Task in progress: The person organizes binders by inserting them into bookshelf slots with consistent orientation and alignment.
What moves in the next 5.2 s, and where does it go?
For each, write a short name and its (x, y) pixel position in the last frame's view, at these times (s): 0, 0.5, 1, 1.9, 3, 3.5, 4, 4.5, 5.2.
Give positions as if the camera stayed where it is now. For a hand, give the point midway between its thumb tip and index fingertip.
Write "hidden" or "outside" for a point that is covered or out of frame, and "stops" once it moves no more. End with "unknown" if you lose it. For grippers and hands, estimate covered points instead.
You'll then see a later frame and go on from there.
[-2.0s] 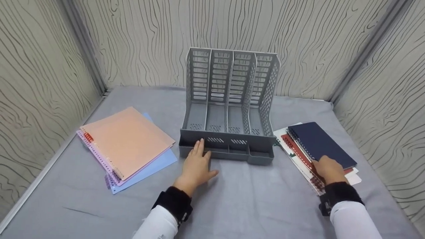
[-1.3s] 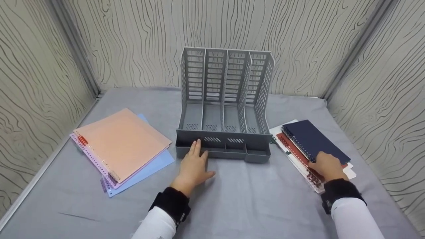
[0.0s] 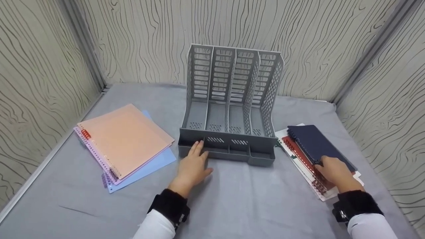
navy blue ring binder: (319, 147) (320, 138) (319, 117) (267, 101) (216, 116) (189, 95) (191, 85) (191, 88) (190, 94)
left hand: (215, 166) (215, 166) (216, 165) (227, 157) (224, 145) (190, 126) (188, 103) (190, 106) (192, 114)
right hand: (324, 172) (331, 167) (330, 154) (286, 138) (252, 151) (262, 148) (262, 148) (261, 144) (260, 145)

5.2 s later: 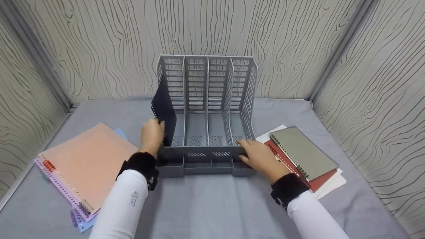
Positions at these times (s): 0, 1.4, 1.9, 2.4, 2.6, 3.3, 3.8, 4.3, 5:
gray-green ring binder: (303, 153) (303, 153) (303, 153) (303, 153) (303, 153) (303, 150) (304, 150) (305, 141) (274, 119)
left hand: (168, 129) (182, 162) stops
right hand: (243, 154) (241, 155) (247, 154) (295, 157) (299, 163) (299, 169) (303, 161) (310, 153) (287, 143)

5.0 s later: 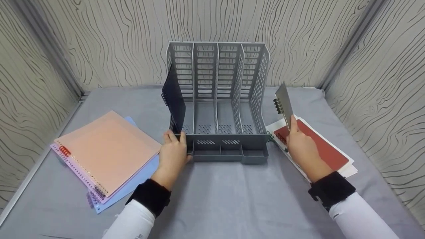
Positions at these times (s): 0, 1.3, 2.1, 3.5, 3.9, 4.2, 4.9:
gray-green ring binder: (285, 108) (272, 105) (264, 99) (248, 95) (243, 94) (239, 94) (229, 97)
right hand: (296, 132) (283, 131) (277, 125) (264, 120) (259, 121) (255, 121) (246, 124)

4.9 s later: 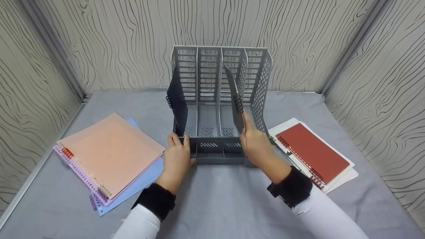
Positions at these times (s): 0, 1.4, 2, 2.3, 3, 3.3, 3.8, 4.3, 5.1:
gray-green ring binder: (234, 100) (214, 103) (202, 103) (193, 98) (184, 87) (183, 87) (183, 91) (181, 92) (179, 95)
right hand: (249, 127) (228, 130) (216, 131) (207, 125) (197, 113) (195, 109) (194, 108) (192, 108) (189, 113)

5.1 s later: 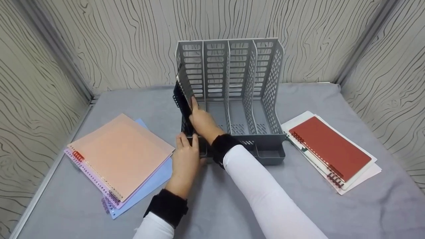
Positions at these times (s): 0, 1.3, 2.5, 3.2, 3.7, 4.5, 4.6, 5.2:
right hand: (197, 111) (196, 115) (192, 117) (193, 115) (197, 116) (224, 131) (230, 132) (263, 139)

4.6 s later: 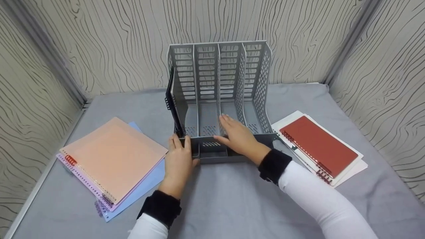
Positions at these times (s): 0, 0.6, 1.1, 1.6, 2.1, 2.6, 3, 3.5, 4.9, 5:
red ring binder: (319, 147) (319, 147) (319, 147) (319, 147) (318, 141) (322, 140) (324, 132) (317, 113) (281, 94) (280, 92)
right hand: (222, 132) (254, 139) (288, 141) (314, 150) (313, 154) (320, 149) (326, 142) (330, 133) (294, 115) (292, 115)

